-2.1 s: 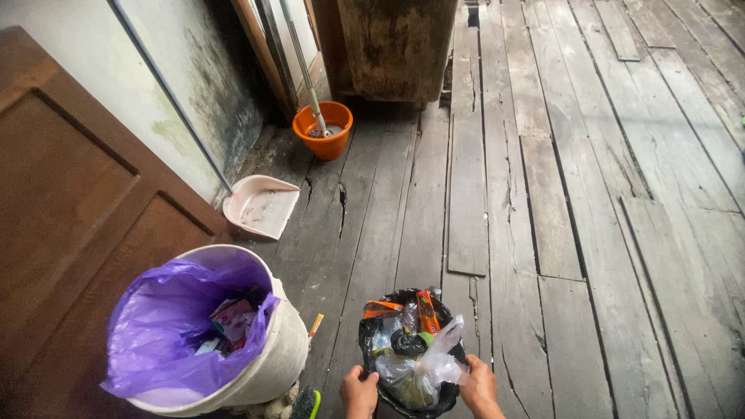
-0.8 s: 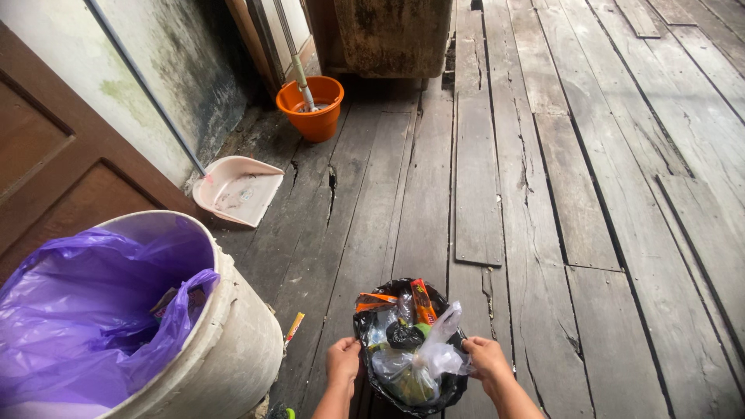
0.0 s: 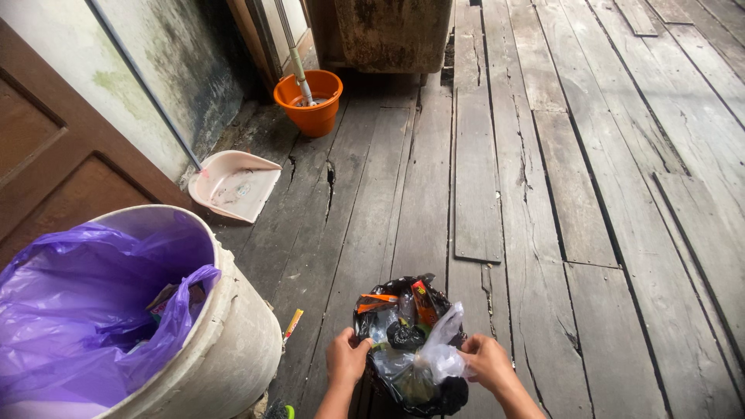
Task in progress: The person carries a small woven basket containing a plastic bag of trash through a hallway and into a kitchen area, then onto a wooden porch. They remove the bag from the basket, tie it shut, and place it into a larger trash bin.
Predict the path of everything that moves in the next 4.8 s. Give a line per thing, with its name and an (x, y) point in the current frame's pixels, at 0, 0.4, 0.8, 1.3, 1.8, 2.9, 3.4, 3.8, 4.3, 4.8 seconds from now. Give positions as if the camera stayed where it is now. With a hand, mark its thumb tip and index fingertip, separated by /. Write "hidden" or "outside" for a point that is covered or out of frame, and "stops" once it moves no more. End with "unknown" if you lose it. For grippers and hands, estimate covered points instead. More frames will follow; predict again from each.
small woven basket: (411, 349) (411, 349) (411, 349) (411, 349) (411, 349) (400, 335) (391, 324) (396, 346) (396, 346) (394, 330)
full black trash bag: (411, 345) (417, 335) (411, 335) (409, 341) (408, 334) (412, 334) (410, 310) (408, 315) (395, 308) (428, 286)
left hand: (371, 339)/(361, 340) (359, 333)/(357, 327) (353, 302)/(358, 311) (371, 310)/(372, 316) (412, 337)/(410, 319) (417, 303)/(420, 304) (411, 262)/(414, 261) (405, 268)/(397, 266) (344, 297)/(340, 284) (372, 336)/(358, 316)
right hand: (453, 352)/(463, 355) (486, 321)/(476, 324) (462, 333)/(460, 334) (466, 325)/(466, 301) (420, 333)/(409, 310) (446, 352)/(454, 328) (452, 347)/(452, 311) (437, 314)/(454, 275) (418, 277)/(419, 280) (483, 245)/(477, 241)

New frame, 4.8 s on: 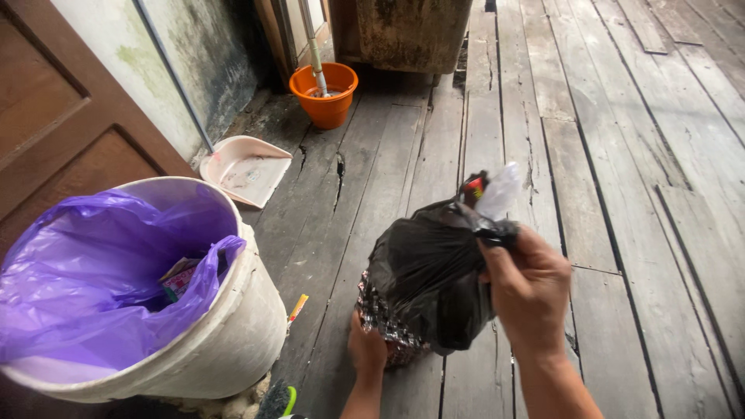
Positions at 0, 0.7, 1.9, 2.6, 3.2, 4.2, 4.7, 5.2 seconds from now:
small woven basket: (393, 324) (412, 272) stops
full black trash bag: (433, 274) (476, 374) (441, 378) (437, 384) (444, 379) (441, 377) (442, 376) (438, 368)
left hand: (371, 330)/(358, 310) (440, 389)/(440, 338) (422, 381)/(424, 373) (450, 390)/(455, 384) (433, 366)/(432, 359) (429, 372)/(429, 379) (438, 379)/(437, 376) (398, 375)/(396, 376)
right hand: (488, 237)/(482, 233) (475, 373)/(473, 366) (430, 373)/(423, 362) (445, 366)/(440, 356) (444, 390)/(440, 349) (443, 372)/(450, 370) (458, 379)/(461, 379) (483, 381)/(481, 376)

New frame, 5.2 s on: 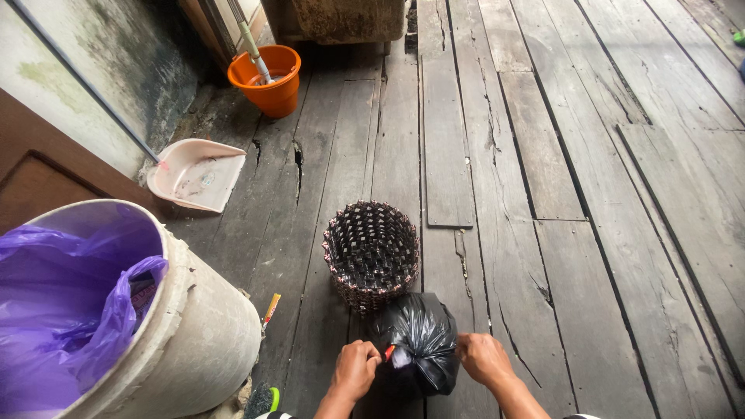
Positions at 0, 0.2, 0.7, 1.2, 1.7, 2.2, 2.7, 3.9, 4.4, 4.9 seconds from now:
full black trash bag: (416, 343) (415, 344) (407, 362) (418, 365) (419, 366) (417, 363) (415, 367) (394, 390) (257, 303) (132, 279)
left hand: (378, 358)/(376, 359) (373, 358)/(371, 362) (405, 358)/(410, 359) (400, 351)/(398, 350) (404, 361)/(397, 363) (399, 357)/(401, 365) (385, 363)/(383, 363) outside/(365, 418) (237, 393)/(228, 384) (131, 332)/(124, 334)
right hand: (460, 348)/(458, 344) (462, 350)/(462, 349) (409, 365)/(412, 369) (406, 359)/(408, 341) (406, 361)/(408, 356) (410, 361)/(413, 355) (434, 366)/(438, 361) (430, 389)/(430, 383) (336, 332)/(324, 311) (204, 265)/(191, 246)

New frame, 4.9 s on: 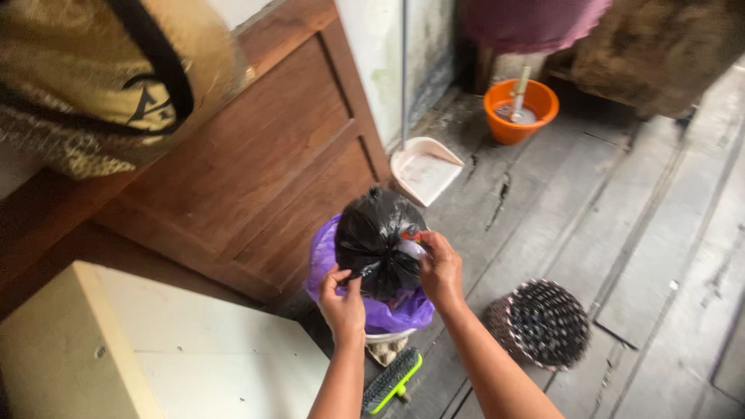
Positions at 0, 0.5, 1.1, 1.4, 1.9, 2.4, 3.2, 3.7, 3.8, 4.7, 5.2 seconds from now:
full black trash bag: (381, 244) (388, 267) (394, 302) stops
left hand: (357, 274)/(352, 272) (361, 317)/(360, 312) (369, 332)/(368, 320) (410, 321)/(392, 300) (163, 339)/(123, 328) outside outside outside outside outside outside
right hand: (423, 254)/(422, 235) (415, 250)/(418, 241) (423, 304)/(426, 298) (400, 303)/(397, 284) (235, 275)/(227, 253) outside outside outside outside unknown

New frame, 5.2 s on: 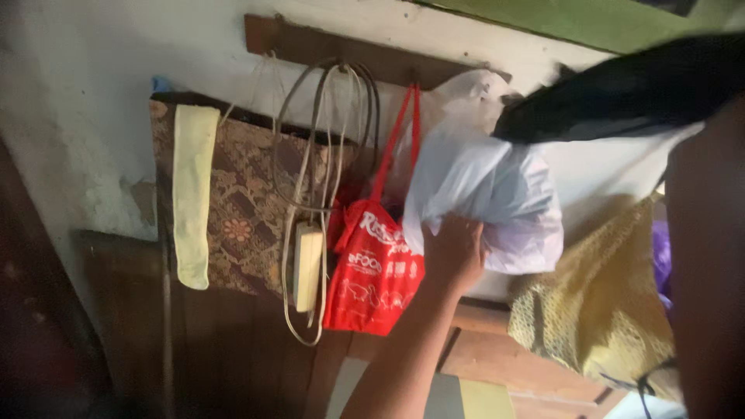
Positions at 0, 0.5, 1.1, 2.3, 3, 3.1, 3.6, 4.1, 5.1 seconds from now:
empty black plastic bag: (617, 95) (595, 292) outside outside outside outside outside outside outside
left hand: (484, 245)/(476, 224) (507, 300)/(490, 265) outside outside outside outside outside outside outside
right hand: (677, 131)/(683, 119) (638, 382)/(657, 375) outside outside outside outside outside outside outside

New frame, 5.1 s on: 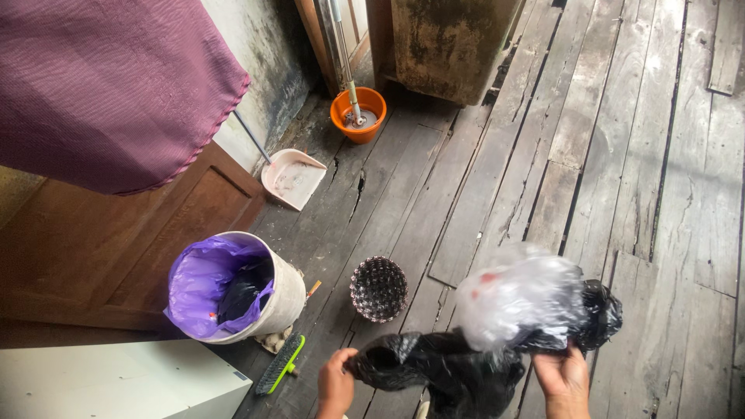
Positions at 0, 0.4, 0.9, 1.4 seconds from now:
empty black plastic bag: (436, 370) (396, 354) (365, 340) (334, 325)
bunch of clear and black plastic bags: (536, 305) (489, 279) (313, 320) (101, 388)
left hand: (351, 365)/(355, 351) (356, 368)/(355, 359) (330, 363)/(323, 359) (290, 379)/(281, 375)
right hand: (566, 331)/(556, 315) (522, 298)/(508, 288) (352, 299)/(344, 299) (149, 349)/(140, 336)

